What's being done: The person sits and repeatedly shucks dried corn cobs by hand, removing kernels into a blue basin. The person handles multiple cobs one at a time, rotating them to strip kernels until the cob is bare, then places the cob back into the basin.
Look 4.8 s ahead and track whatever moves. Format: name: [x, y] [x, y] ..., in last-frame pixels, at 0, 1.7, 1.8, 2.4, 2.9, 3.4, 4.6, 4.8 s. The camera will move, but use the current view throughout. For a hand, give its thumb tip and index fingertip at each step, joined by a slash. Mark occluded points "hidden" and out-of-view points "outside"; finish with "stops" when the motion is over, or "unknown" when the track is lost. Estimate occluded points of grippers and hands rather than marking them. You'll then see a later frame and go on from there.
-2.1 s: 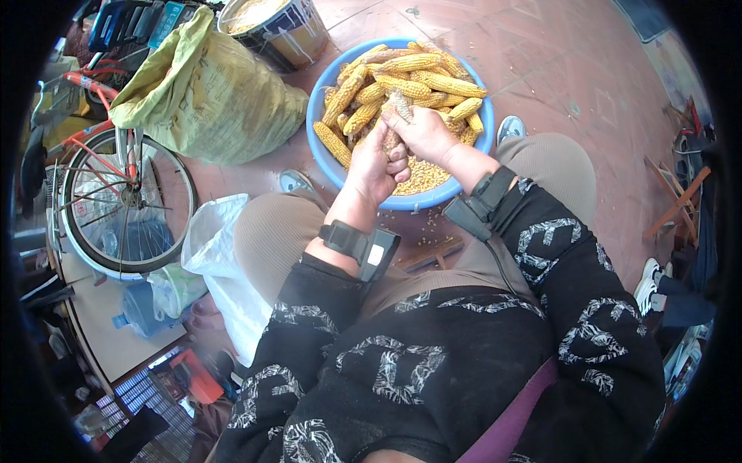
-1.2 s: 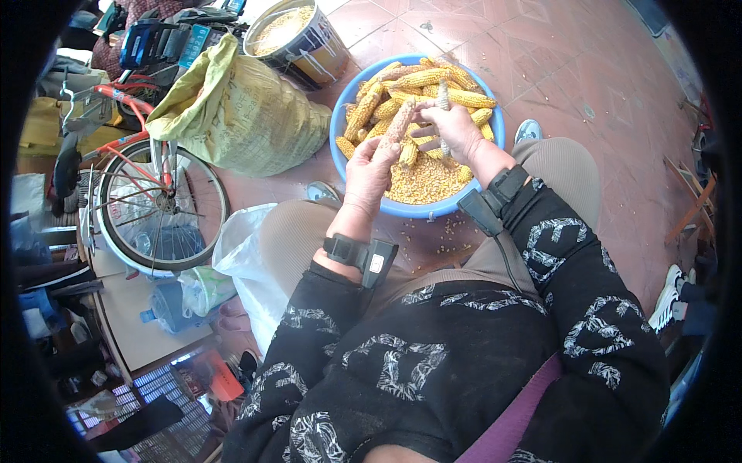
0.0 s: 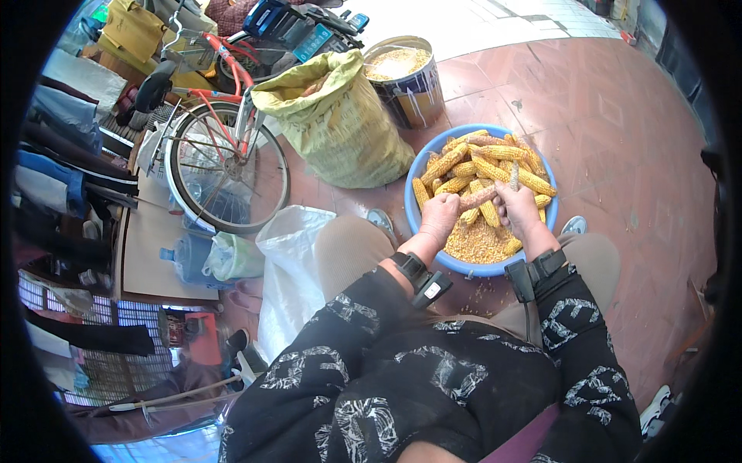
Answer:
pale grey bare corn cob: [514, 183] [488, 204] [482, 195] [503, 178] [502, 184] [496, 180] stops
yellow corn ear with reddish core: [486, 206] [474, 192] [463, 191] [482, 218] [477, 210] [477, 216] stops
left hand: [456, 196]/[459, 207] [435, 162]/[435, 157] [443, 191]/[456, 166] [485, 246]/[476, 232] [479, 241]/[472, 233] [476, 244]/[467, 232] [486, 237]/[483, 226] [486, 237]/[484, 227]
right hand: [496, 182]/[499, 190] [475, 216]/[481, 221] [474, 210]/[481, 213] [485, 176]/[476, 177] [486, 172]/[476, 176] [479, 178]/[480, 184] [475, 178]/[475, 181] [483, 177]/[487, 179]

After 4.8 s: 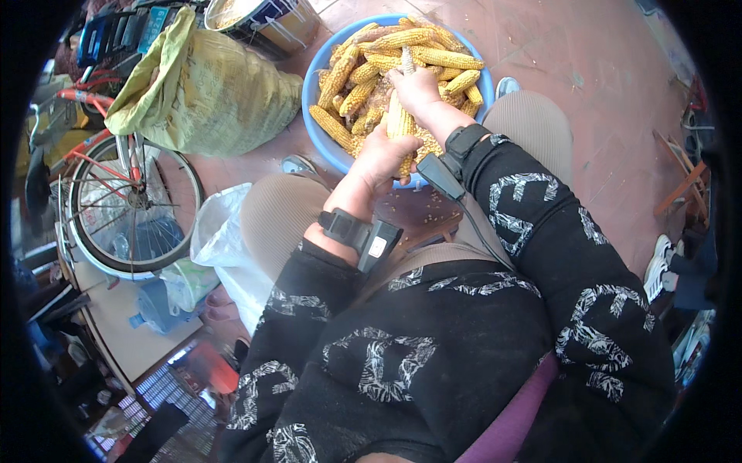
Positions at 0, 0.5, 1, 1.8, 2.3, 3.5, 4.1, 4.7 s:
pale grey bare corn cob: [408, 67] [405, 66] [409, 64] [417, 61] [409, 64] [418, 55] [412, 60] [420, 54]
left hand: [419, 143]/[411, 131] [416, 138]/[406, 128] [411, 138]/[405, 127] [406, 125]/[415, 126] [415, 138]/[400, 123] [419, 129]/[422, 126] [406, 131]/[382, 117] [407, 121]/[412, 122]
right hand: [388, 74]/[394, 74] [381, 70]/[379, 80] [385, 62]/[379, 79] [391, 56]/[382, 76] [386, 55]/[384, 70] [393, 48]/[388, 67] [388, 51]/[389, 77] [396, 47]/[400, 70]

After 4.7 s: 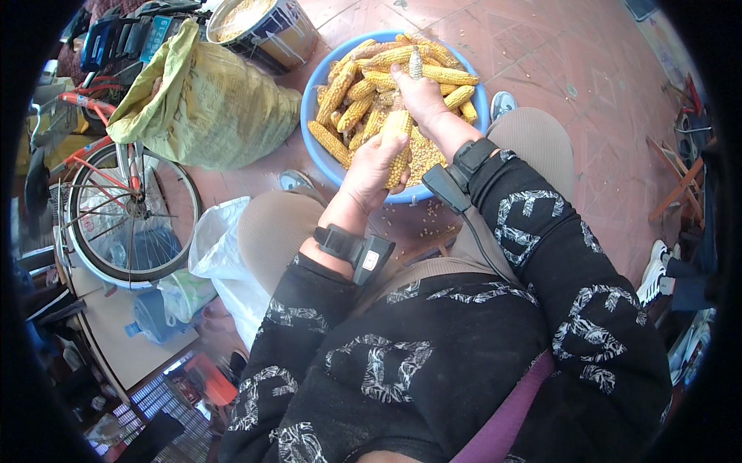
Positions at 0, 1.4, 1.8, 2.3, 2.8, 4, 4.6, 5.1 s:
pale grey bare corn cob: [416, 71] [412, 81] [413, 78] [410, 76] [409, 77] [410, 80] [403, 81] [401, 86]
yellow corn ear with reddish core: [397, 137] [380, 123] [380, 122] [377, 123] [380, 129] [399, 138] [399, 134] [395, 128]
left hand: [404, 137]/[409, 139] [390, 130]/[385, 125] [393, 135]/[374, 125] [378, 149]/[363, 116] [391, 148]/[369, 125] [392, 122]/[407, 129] [388, 115]/[407, 121] [383, 111]/[400, 117]
right hand: [393, 64]/[397, 87] [391, 94]/[392, 102] [395, 93]/[392, 95] [394, 91]/[398, 104] [396, 96]/[401, 106] [393, 95]/[385, 81] [383, 96]/[375, 82] [379, 91]/[369, 81]

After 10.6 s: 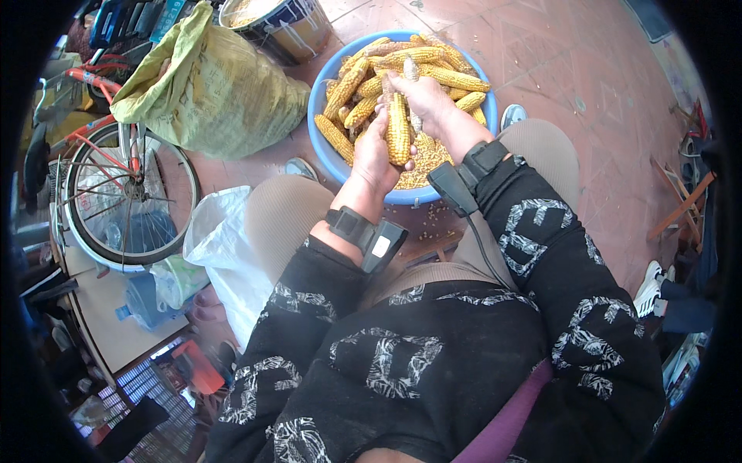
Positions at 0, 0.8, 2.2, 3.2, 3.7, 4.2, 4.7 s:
pale grey bare corn cob: [413, 83] [414, 82] [425, 91] [407, 104] [406, 101] [420, 88] [435, 87]
yellow corn ear with reddish core: [397, 123] [406, 135] [379, 115] [378, 108] [386, 110] [390, 108] [409, 133]
left hand: [379, 109]/[402, 112] [395, 109]/[414, 119] [333, 95]/[392, 101] [367, 99]/[390, 110] [377, 110]/[394, 118] [395, 104]/[406, 121] [398, 110]/[420, 131]
right hand: [388, 75]/[383, 88] [389, 85]/[401, 83] [402, 95]/[409, 100] [386, 111]/[395, 119] [388, 115]/[394, 120] [404, 102]/[411, 107] [409, 82]/[413, 89]

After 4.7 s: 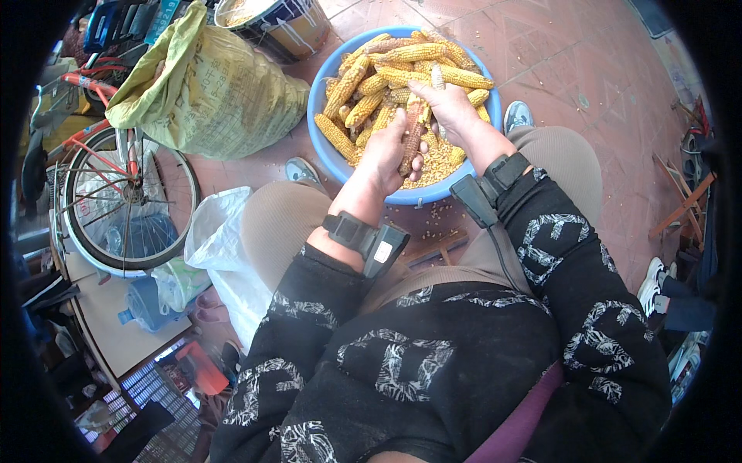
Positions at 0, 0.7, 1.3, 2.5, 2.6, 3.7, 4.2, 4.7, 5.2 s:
pale grey bare corn cob: [438, 86] [450, 81] [433, 92] [426, 91] [423, 92] [419, 92] [420, 86] [427, 92] [421, 93]
yellow corn ear with reddish core: [413, 133] [411, 124] [416, 141] [412, 137] [410, 137] [408, 138] [404, 133] [399, 128] [393, 138]
left hand: [401, 110]/[424, 132] [419, 118]/[420, 132] [427, 153]/[410, 157] [423, 151]/[406, 149] [421, 153]/[404, 152] [418, 150]/[405, 149] [415, 147]/[400, 149] [410, 120]/[414, 137] [377, 103]/[412, 126]
right hand: [412, 80]/[415, 88] [430, 56]/[420, 75] [411, 95]/[409, 101] [403, 97]/[400, 103] [401, 97]/[398, 103] [396, 99]/[399, 99] [399, 89]/[401, 85] [401, 98]/[402, 107] [397, 103]/[398, 107]

